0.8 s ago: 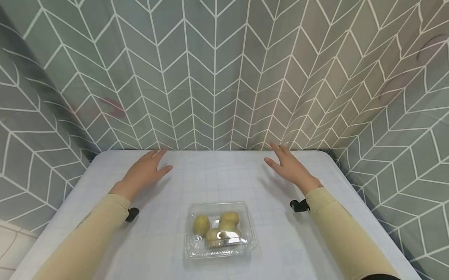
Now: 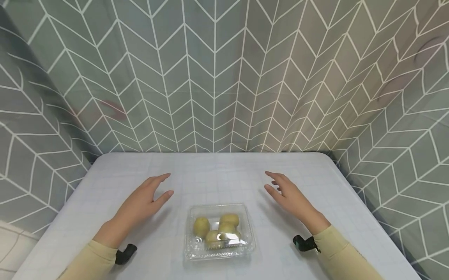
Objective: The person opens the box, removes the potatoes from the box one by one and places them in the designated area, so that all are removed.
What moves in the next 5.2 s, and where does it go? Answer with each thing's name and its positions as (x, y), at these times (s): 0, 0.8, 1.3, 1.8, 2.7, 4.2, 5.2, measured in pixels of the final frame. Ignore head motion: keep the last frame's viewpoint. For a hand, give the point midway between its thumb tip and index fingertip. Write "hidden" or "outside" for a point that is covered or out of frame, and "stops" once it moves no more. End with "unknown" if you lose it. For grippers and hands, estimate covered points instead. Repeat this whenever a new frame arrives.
left hand: (167, 184) (175, 212) (180, 226) (188, 236) (193, 240) (191, 238) (191, 237)
right hand: (265, 180) (260, 212) (257, 223) (249, 235) (246, 240) (246, 240) (248, 236)

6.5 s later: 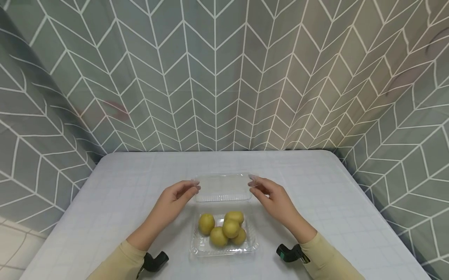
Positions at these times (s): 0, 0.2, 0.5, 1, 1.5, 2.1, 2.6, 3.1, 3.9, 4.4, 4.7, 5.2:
small yellow potato: (231, 228) (231, 228) (231, 228) (231, 228) (231, 228) (231, 228) (231, 228) (231, 228) (231, 228) (231, 229) (231, 229) (239, 213)
left hand: (195, 189) (195, 184) (194, 184) (194, 189) (195, 192) (193, 195) (192, 217) (191, 230) stops
right hand: (249, 185) (247, 180) (248, 180) (246, 188) (246, 193) (246, 193) (246, 194) (250, 193) (231, 228) (227, 235) (225, 235) (235, 219)

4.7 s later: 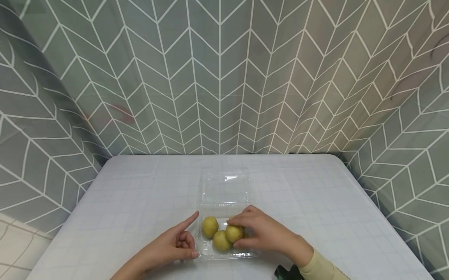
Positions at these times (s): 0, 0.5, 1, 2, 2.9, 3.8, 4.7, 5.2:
small yellow potato: (234, 233) (243, 217) (259, 200) (276, 188) (282, 185) stops
right hand: (229, 238) (239, 222) (254, 204) (274, 189) (282, 185) (282, 183) (284, 184) (287, 184)

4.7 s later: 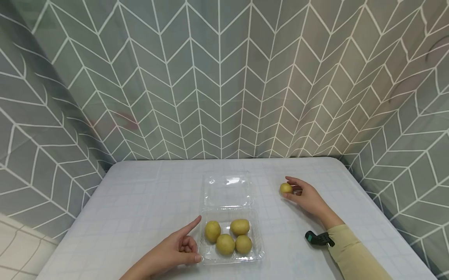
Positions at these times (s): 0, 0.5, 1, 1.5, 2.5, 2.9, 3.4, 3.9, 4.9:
right hand: (285, 187) (288, 187) (283, 187) (268, 193) (240, 205) (228, 211) (217, 220) (212, 226) (205, 235)

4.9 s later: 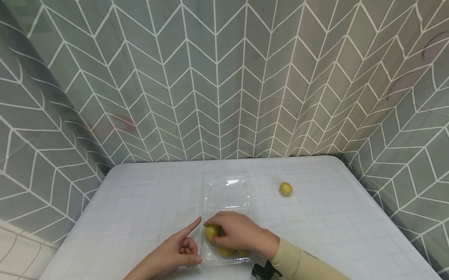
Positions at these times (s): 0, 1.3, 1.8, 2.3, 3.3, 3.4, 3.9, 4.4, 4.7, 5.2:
small yellow potato: (212, 233) (214, 225) (220, 216) (230, 210) (251, 200) (254, 199) (268, 192) (282, 188) (290, 184) (301, 182)
right hand: (205, 236) (208, 230) (213, 219) (223, 212) (246, 202) (248, 201) (262, 193) (276, 188) (286, 185) (298, 181)

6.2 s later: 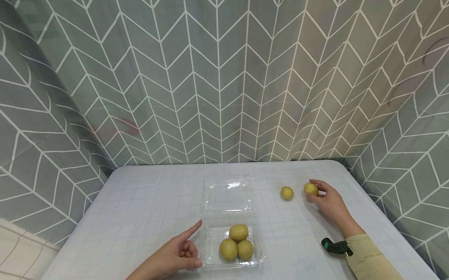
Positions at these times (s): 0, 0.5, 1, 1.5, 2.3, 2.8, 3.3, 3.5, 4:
right hand: (309, 189) (309, 191) (308, 190) (309, 191) (309, 190) (309, 190) (312, 185) (306, 185) (282, 194)

